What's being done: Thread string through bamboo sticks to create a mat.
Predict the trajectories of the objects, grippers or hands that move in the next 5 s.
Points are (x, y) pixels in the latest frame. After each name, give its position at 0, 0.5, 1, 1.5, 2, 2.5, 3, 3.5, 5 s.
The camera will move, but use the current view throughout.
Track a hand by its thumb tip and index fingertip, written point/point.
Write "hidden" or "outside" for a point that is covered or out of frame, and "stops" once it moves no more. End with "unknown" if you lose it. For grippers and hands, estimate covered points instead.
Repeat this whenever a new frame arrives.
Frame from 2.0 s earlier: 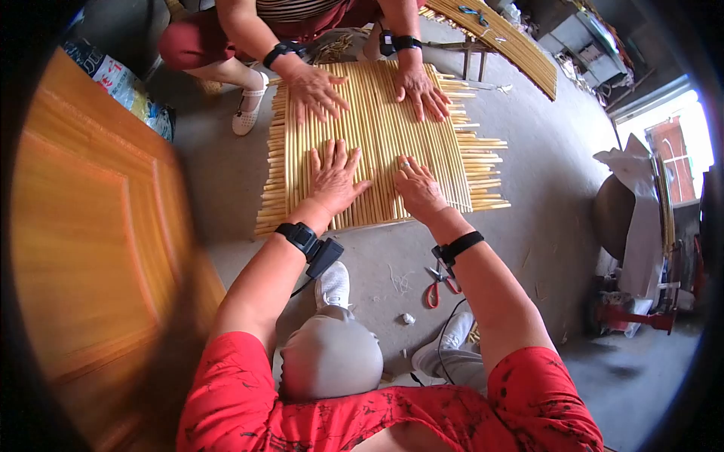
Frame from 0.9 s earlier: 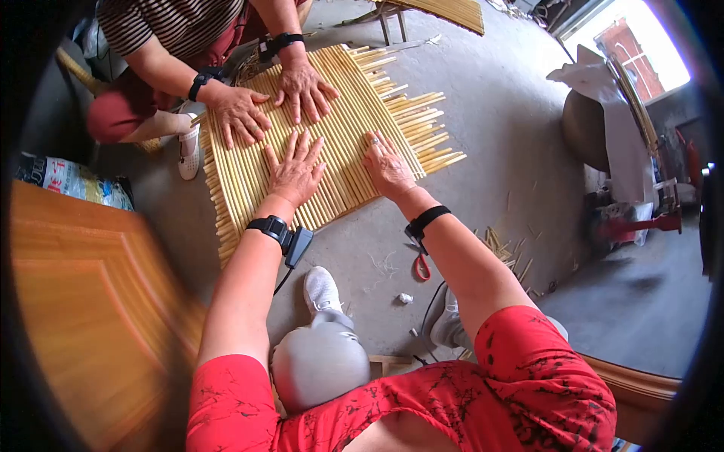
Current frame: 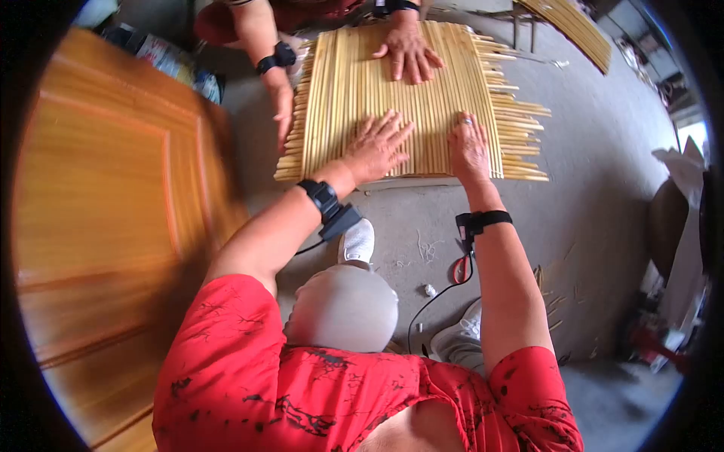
bamboo stick mat: (398, 99) (398, 99) (398, 99) (407, 102) (407, 108) (412, 102) stops
left hand: (402, 161)/(410, 131) (336, 191)/(314, 155) (305, 183)/(311, 183) (298, 159)/(307, 154) (303, 175)/(306, 176) (311, 178)/(312, 179) (312, 181)/(317, 178) (333, 126)/(316, 99) (367, 122)/(343, 87)
right hand: (460, 136)/(464, 130) (460, 132)/(467, 132) (463, 130)/(469, 128) (401, 168)/(407, 165) (394, 169)/(399, 166) (404, 175)/(406, 170) (439, 137)/(438, 137) (567, 124)/(565, 132) (520, 131)/(526, 118)

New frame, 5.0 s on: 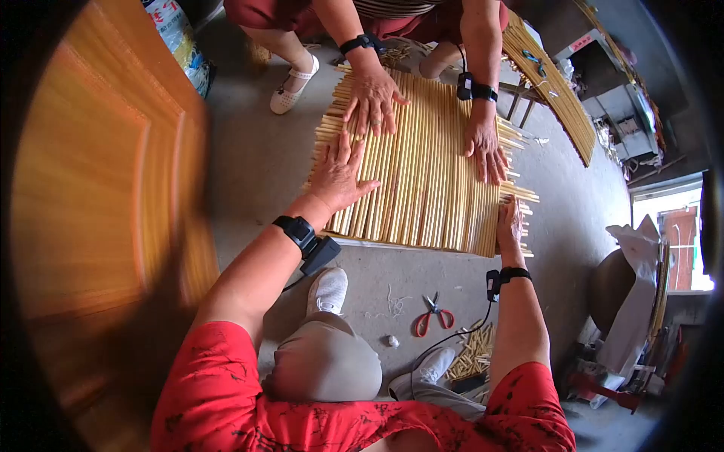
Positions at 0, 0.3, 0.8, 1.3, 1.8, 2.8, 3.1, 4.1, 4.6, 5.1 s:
left hand: (375, 182)/(360, 138) (376, 183)/(358, 138) (375, 184)/(358, 142) (375, 190)/(357, 148) (378, 187)/(359, 147) (381, 190)/(360, 149) (382, 188)/(361, 147) (305, 217)/(295, 198) (308, 223)/(311, 206) (358, 217)/(361, 184)
right hand: (502, 209)/(509, 198) (503, 207)/(506, 202) (503, 206)/(509, 198) (502, 207)/(511, 193) (501, 208)/(507, 199) (476, 211)/(480, 199) (468, 211)/(477, 195) (377, 233)/(382, 229) (379, 234)/(379, 221) (377, 235)/(380, 228)

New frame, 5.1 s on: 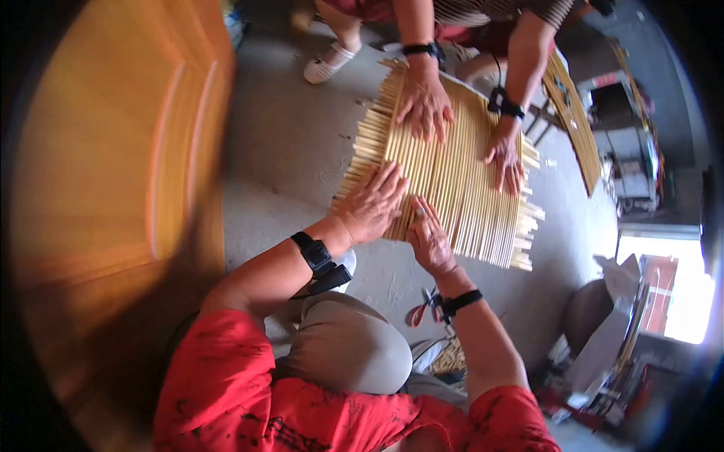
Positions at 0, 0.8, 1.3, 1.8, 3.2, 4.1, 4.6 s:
needle with white string: hidden hidden (549, 282) hidden (473, 292) (484, 272) (461, 271)
left hand: (398, 211)/(408, 180) (396, 215)/(414, 189) (455, 241)/(477, 223) (453, 240)/(471, 217) (468, 241)/(455, 249) (466, 247)/(466, 255) (434, 239)/(432, 246)
right hand: (410, 230)/(415, 224) (457, 237)/(467, 229) (593, 285)/(589, 284) (550, 320)/(547, 323) (477, 298)/(472, 302) (491, 239)/(496, 234) (476, 233)/(482, 228)

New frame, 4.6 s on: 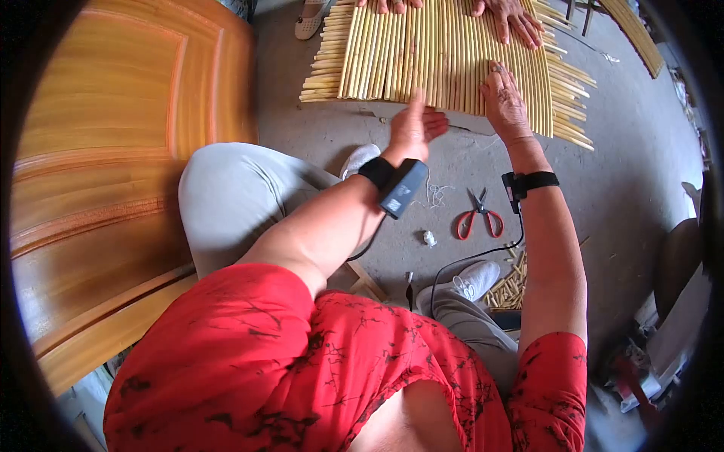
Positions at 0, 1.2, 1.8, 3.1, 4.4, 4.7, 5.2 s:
left hand: (415, 89)/(433, 109) (383, 89)/(387, 94) (380, 88)/(389, 94) (353, 85)/(351, 91) (342, 83)/(352, 90) stops
right hand: (484, 85)/(490, 78) (484, 86)/(489, 78) (414, 84)/(416, 75) stops

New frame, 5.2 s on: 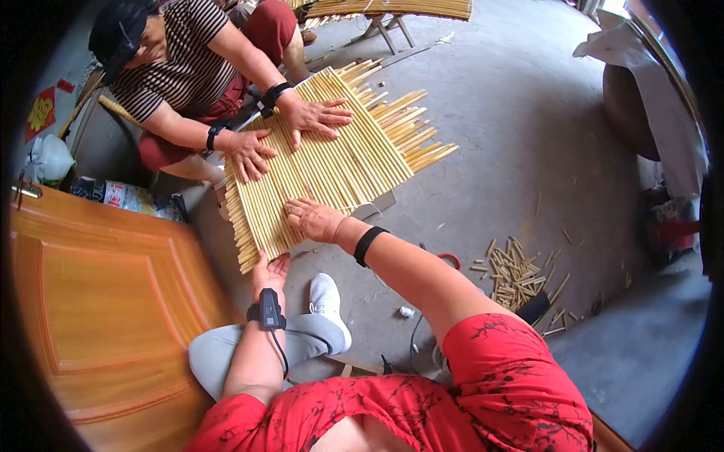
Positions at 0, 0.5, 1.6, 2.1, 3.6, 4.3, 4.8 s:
needle with white string: (377, 210) (377, 210) hidden (381, 224) (414, 201) (394, 184) (394, 182)
left hand: (257, 249)/(271, 251) (260, 249)/(274, 250) (258, 250)/(280, 250) (315, 244)/(319, 258) unknown
right hand: (296, 228)/(293, 220) (297, 226)/(292, 217) (299, 223)/(293, 215) (407, 263)/(410, 259) (428, 175)/(425, 178) (415, 182)/(412, 181) (416, 183)/(411, 181)

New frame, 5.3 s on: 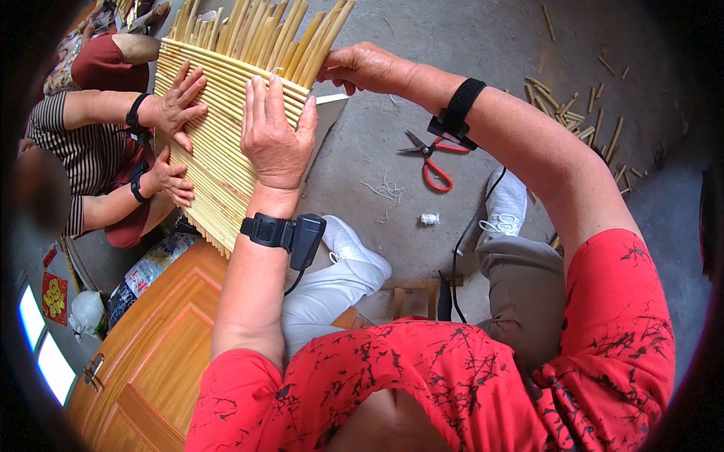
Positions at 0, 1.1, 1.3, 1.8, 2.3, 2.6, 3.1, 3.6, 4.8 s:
needle with white string: (321, 81) (320, 79) (279, 72) stops
left hand: (308, 99)/(276, 76) (291, 100)/(274, 75) (291, 100)/(275, 75) unknown
right hand: (325, 77)/(310, 77) (330, 80)/(326, 80) (327, 79)/(321, 78) (329, 81)/(324, 81) (328, 83)/(325, 84) (328, 83)/(320, 81) (330, 87)/(328, 88) (331, 89)/(327, 91) (326, 80)/(313, 82)

